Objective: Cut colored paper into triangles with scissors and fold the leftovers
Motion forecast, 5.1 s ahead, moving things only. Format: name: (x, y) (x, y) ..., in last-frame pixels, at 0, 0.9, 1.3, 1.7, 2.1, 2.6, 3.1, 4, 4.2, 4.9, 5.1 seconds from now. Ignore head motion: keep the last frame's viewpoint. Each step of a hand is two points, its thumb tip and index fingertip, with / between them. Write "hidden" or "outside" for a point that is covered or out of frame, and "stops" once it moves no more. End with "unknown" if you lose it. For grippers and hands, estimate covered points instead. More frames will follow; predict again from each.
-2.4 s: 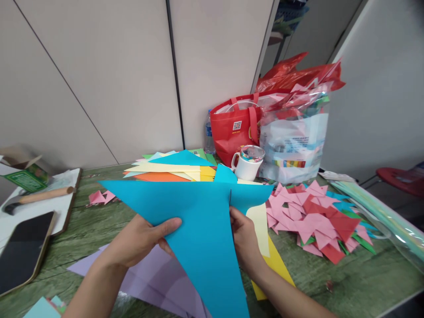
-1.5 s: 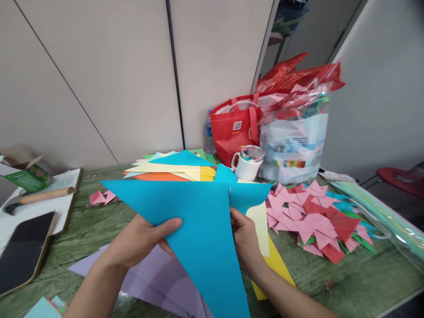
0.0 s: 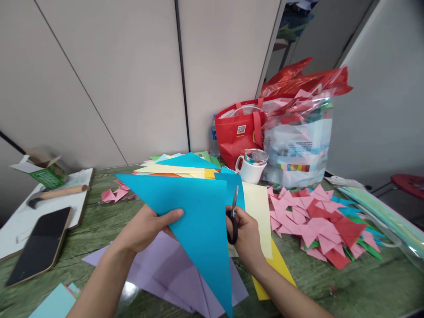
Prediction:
blue folded paper triangle: (191, 215) (138, 225) (154, 223) (167, 188) (175, 169) stops
black-handled scissors: (233, 216) (220, 230) (214, 236) (210, 202) (207, 183) (202, 226) (211, 216) (229, 201) (230, 200) (230, 225) (232, 224)
lavender folded paper sheet: (171, 265) (171, 265) (171, 265) (171, 265) (186, 258) (165, 260) (164, 218) (172, 182) (171, 178) (196, 193) (196, 195)
left hand: (184, 208)/(183, 194) (130, 219)/(128, 215) (152, 211)/(150, 212) (172, 281)/(177, 218) (163, 292)/(179, 238) (156, 223)/(169, 223) (149, 204)/(133, 184) (182, 198)/(181, 188) (179, 195)/(180, 185) (209, 210)/(207, 198) (210, 212)/(210, 206)
right hand: (220, 216)/(222, 214) (215, 235)/(211, 224) (194, 247)/(197, 229) unknown

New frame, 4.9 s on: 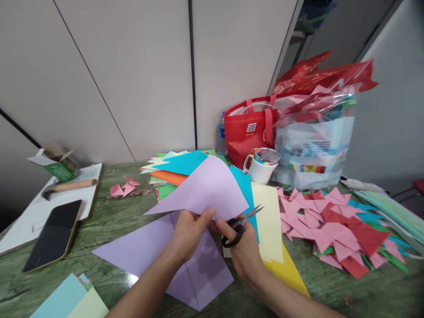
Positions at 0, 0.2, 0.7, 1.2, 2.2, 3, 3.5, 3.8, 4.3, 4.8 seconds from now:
black-handled scissors: (240, 224) (242, 224) (212, 250) (210, 253) (210, 237) (210, 234) stops
lavender folded paper sheet: (207, 191) (206, 192) (187, 180) (201, 192) (201, 192) (201, 187) stops
left hand: (219, 208)/(217, 196) (220, 211)/(219, 204) (195, 199)/(192, 182) (205, 209)/(204, 206) (202, 203)/(201, 192) (202, 204)/(202, 199) (203, 204)/(202, 201) stops
right hand: (217, 219)/(225, 211) (218, 220)/(227, 211) (193, 274)/(201, 250) (193, 285)/(194, 250) (203, 251)/(199, 230) (201, 249)/(200, 231) (201, 247)/(202, 233) (199, 249)/(201, 233) (201, 247)/(202, 234) (200, 248)/(201, 236)

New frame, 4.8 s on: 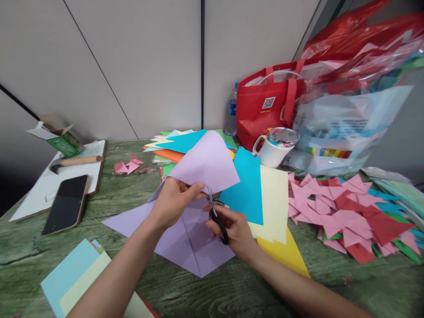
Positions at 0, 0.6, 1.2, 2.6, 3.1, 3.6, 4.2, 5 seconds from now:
lavender folded paper sheet: (208, 163) (206, 162) (204, 158) (203, 161) (203, 160) (195, 154) (189, 155) (191, 158)
left hand: (207, 184)/(205, 184) (205, 183)/(203, 176) (211, 193)/(208, 190) (211, 194)/(209, 195) (212, 193)/(209, 195) (205, 182)/(202, 182) (207, 191)/(203, 194) (207, 190)/(204, 196)
right hand: (203, 226)/(203, 215) (204, 225)/(205, 214) (205, 225)/(209, 210) (206, 222)/(209, 212) (205, 222)/(209, 213) (205, 221)/(209, 213) (205, 224)/(215, 214) (206, 222)/(213, 217)

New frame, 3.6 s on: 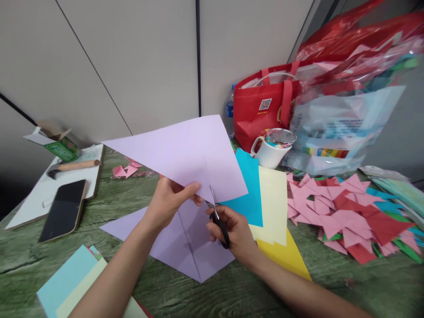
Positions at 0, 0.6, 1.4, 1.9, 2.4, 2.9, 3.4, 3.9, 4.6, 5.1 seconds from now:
black-handled scissors: (217, 216) (218, 218) (217, 217) (219, 217) (219, 217) (219, 217) (218, 217) (214, 218) (221, 226) (215, 225)
lavender folded paper sheet: (192, 157) (186, 159) (189, 161) (190, 163) (191, 162) (191, 161) (194, 160) (163, 143) (177, 152) (170, 148)
left hand: (202, 185)/(200, 185) (205, 194)/(201, 198) (205, 194)/(202, 200) (207, 197)/(203, 205) (207, 197)/(204, 206) (206, 197)/(204, 206) (203, 185)/(198, 184) (191, 179)/(185, 172) (198, 189)/(192, 177) (195, 187)/(188, 178)
right hand: (204, 225)/(208, 216) (204, 227)/(214, 218) (205, 226)/(212, 220) (205, 225)/(213, 219) (205, 227)/(215, 223) (204, 226)/(214, 222) (203, 225)/(215, 225) (204, 226)/(211, 216) (205, 229)/(202, 213) (202, 233)/(202, 223)

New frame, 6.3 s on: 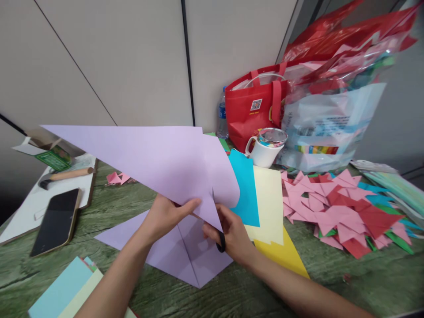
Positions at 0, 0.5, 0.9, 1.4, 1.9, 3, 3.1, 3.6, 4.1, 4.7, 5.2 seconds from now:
black-handled scissors: (219, 228) (219, 228) (220, 228) (220, 228) (221, 231) (222, 234) (222, 234) (221, 195) (221, 194) (221, 195) (225, 191)
lavender folded paper sheet: (174, 163) (176, 163) (176, 163) (185, 165) (187, 165) (185, 166) (185, 166) (191, 170) (191, 170) (191, 170) (196, 174)
left hand: (198, 198)/(193, 192) (197, 198)/(190, 191) (198, 198)/(192, 195) (191, 187)/(190, 183) (194, 191)/(192, 188) (195, 193)/(192, 189) (196, 193)/(192, 189) (200, 197)/(194, 192) (201, 197)/(195, 194) (201, 197)/(197, 195) (205, 200)/(200, 194)
right hand: (200, 228)/(205, 214) (200, 228)/(206, 219) (201, 228)/(206, 221) (201, 226)/(208, 222) (200, 229)/(207, 214) (207, 227)/(208, 220) (206, 226)/(208, 219) (204, 222)/(212, 209) (205, 221)/(211, 212) (208, 223)/(211, 212) (208, 217)/(213, 207)

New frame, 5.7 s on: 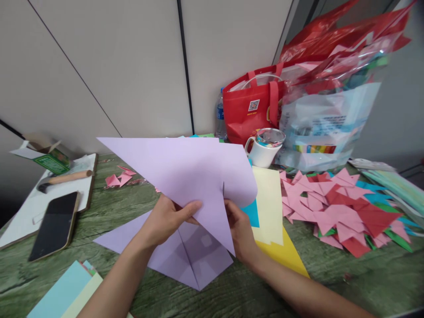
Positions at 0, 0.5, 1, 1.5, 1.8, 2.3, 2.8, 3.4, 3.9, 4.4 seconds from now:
lavender folded paper sheet: (194, 175) (195, 176) (194, 176) (188, 175) (188, 177) (191, 178) (192, 178) (193, 178) (197, 184) (197, 183)
left hand: (204, 202)/(198, 194) (205, 203)/(200, 197) (204, 204)/(200, 195) (185, 186)/(181, 172) (186, 188)/(184, 182) (189, 191)/(186, 185) (190, 191)/(187, 186) (190, 191)/(187, 188) (195, 195)/(190, 195) (194, 194)/(189, 194)
right hand: (207, 220)/(213, 209) (209, 218)/(214, 212) (209, 219)/(212, 213) (206, 223)/(211, 213) (206, 221)/(210, 208) (209, 220)/(213, 209) (209, 219)/(213, 209) (212, 217)/(213, 210) (216, 213)/(217, 199) (216, 214)/(217, 202)

